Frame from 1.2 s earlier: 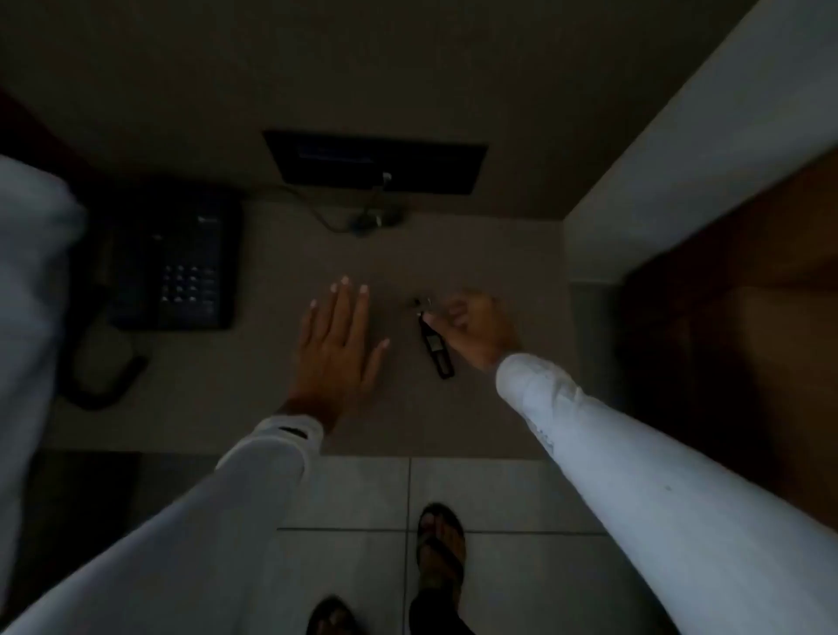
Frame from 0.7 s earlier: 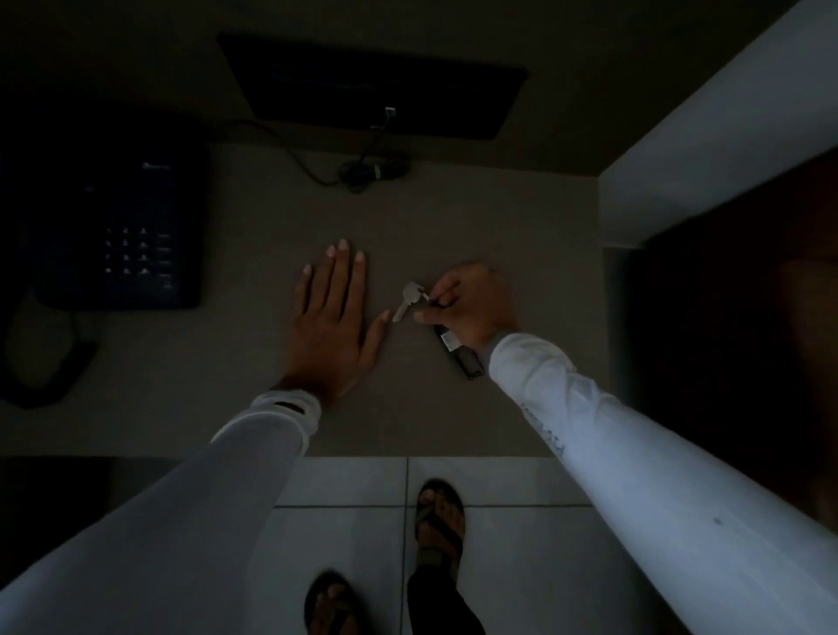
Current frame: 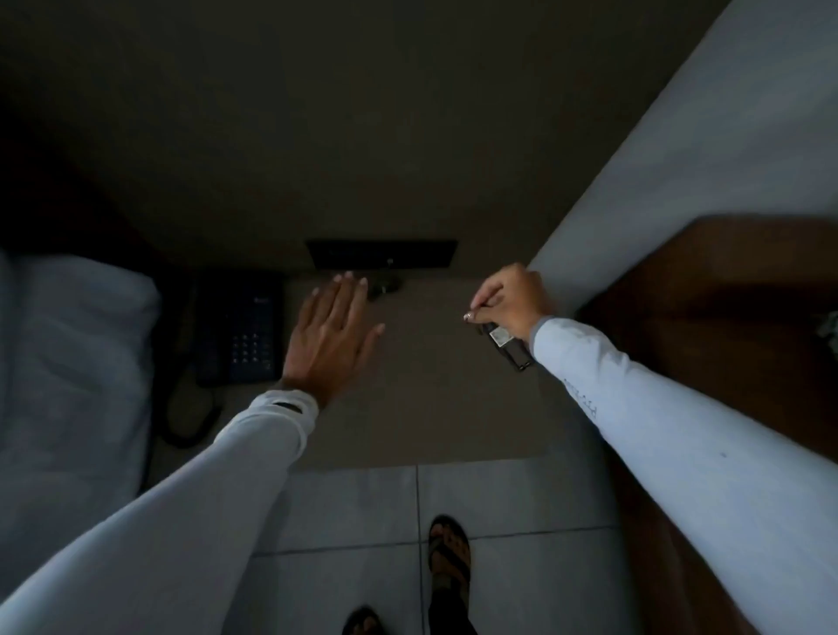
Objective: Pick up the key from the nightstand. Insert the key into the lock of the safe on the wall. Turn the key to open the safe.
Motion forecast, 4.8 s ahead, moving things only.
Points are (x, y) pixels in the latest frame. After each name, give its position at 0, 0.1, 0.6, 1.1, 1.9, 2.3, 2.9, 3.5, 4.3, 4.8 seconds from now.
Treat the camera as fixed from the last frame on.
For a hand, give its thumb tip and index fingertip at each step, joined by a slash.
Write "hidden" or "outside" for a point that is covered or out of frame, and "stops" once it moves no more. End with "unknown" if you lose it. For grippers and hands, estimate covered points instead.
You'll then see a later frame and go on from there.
silver key with black fob: (499, 336) (529, 309) hidden hidden hidden hidden hidden hidden hidden hidden
left hand: (377, 321)/(353, 285) (387, 267)/(357, 217) unknown
right hand: (466, 325)/(475, 315) (496, 291)/(510, 278) unknown

